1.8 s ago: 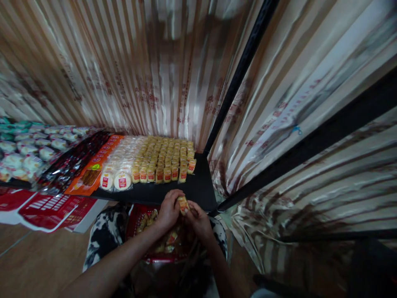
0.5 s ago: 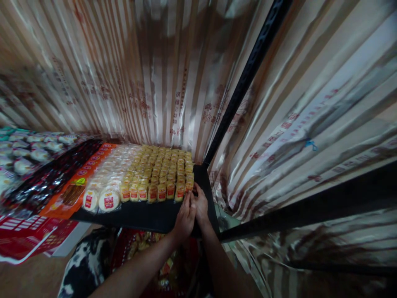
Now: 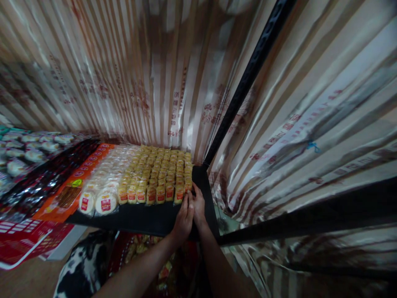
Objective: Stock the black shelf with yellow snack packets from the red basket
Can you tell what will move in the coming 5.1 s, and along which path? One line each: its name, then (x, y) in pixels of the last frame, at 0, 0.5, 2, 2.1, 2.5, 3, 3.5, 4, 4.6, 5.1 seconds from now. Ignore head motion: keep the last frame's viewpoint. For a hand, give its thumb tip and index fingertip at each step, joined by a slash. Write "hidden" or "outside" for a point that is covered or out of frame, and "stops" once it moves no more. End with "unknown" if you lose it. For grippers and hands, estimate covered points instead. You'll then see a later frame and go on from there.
yellow snack packet: hidden hidden hidden hidden hidden (156, 259) (167, 254) (191, 209) (189, 193) (188, 192)

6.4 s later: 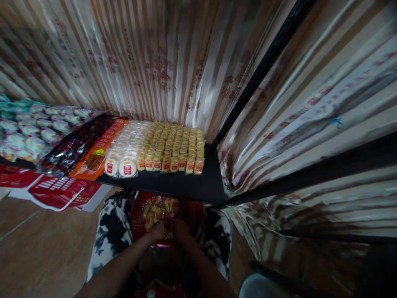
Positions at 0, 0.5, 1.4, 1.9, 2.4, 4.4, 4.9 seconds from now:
yellow snack packet: hidden hidden (180, 211) (185, 203) (196, 191) (209, 139) (210, 140)

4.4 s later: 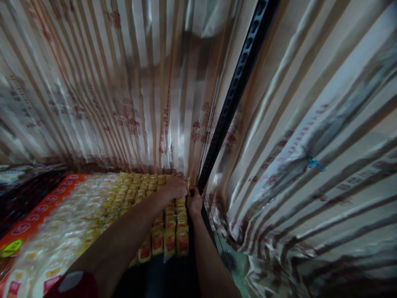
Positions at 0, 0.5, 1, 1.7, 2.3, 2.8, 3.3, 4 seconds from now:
yellow snack packet: hidden hidden hidden hidden hidden outside outside (198, 221)
right hand: (189, 191)/(188, 189) (190, 193)/(192, 188) (198, 278)/(197, 255) outside outside outside outside (199, 225)/(199, 212)

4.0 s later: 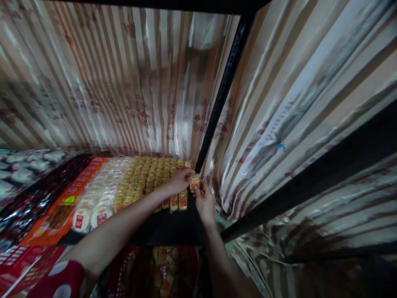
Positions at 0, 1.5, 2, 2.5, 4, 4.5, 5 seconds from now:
yellow snack packet: (195, 183) (190, 170) stops
right hand: (196, 186)/(196, 180) (190, 174)/(191, 170) (190, 175)/(193, 169) (193, 187)/(194, 180) unknown

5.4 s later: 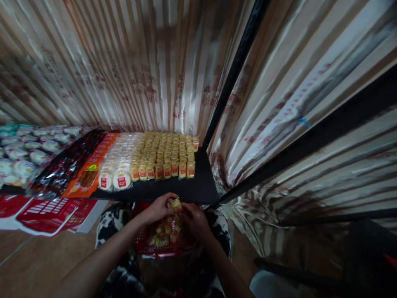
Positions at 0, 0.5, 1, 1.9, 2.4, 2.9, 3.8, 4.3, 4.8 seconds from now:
yellow snack packet: (176, 204) (199, 166) (205, 148) (198, 147) stops
left hand: (177, 210)/(178, 199) (197, 168)/(200, 162) (201, 147)/(205, 143) (196, 147)/(199, 146) (197, 148)/(199, 150) (199, 149)/(204, 150) unknown
right hand: (181, 213)/(178, 205) (202, 172)/(202, 166) (207, 151)/(208, 145) (199, 151)/(200, 148) (198, 151)/(200, 146) (199, 153)/(202, 145) (166, 221)/(162, 218) (160, 224)/(159, 221) (164, 225)/(163, 218)

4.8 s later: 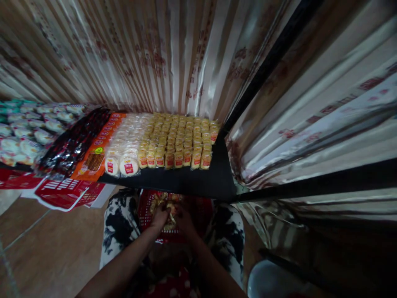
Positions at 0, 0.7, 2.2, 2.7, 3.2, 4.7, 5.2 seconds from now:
yellow snack packet: (171, 210) (191, 202) (218, 140) (216, 142) hidden (214, 141) (214, 141)
left hand: (169, 208)/(169, 203) (191, 201)/(191, 197) (218, 140)/(220, 140) unknown
right hand: (172, 214)/(172, 207) (195, 213)/(194, 200) (217, 146)/(219, 139) (216, 146)/(217, 140) (220, 145)/(221, 141) (163, 210)/(163, 210) (172, 214)/(174, 209)

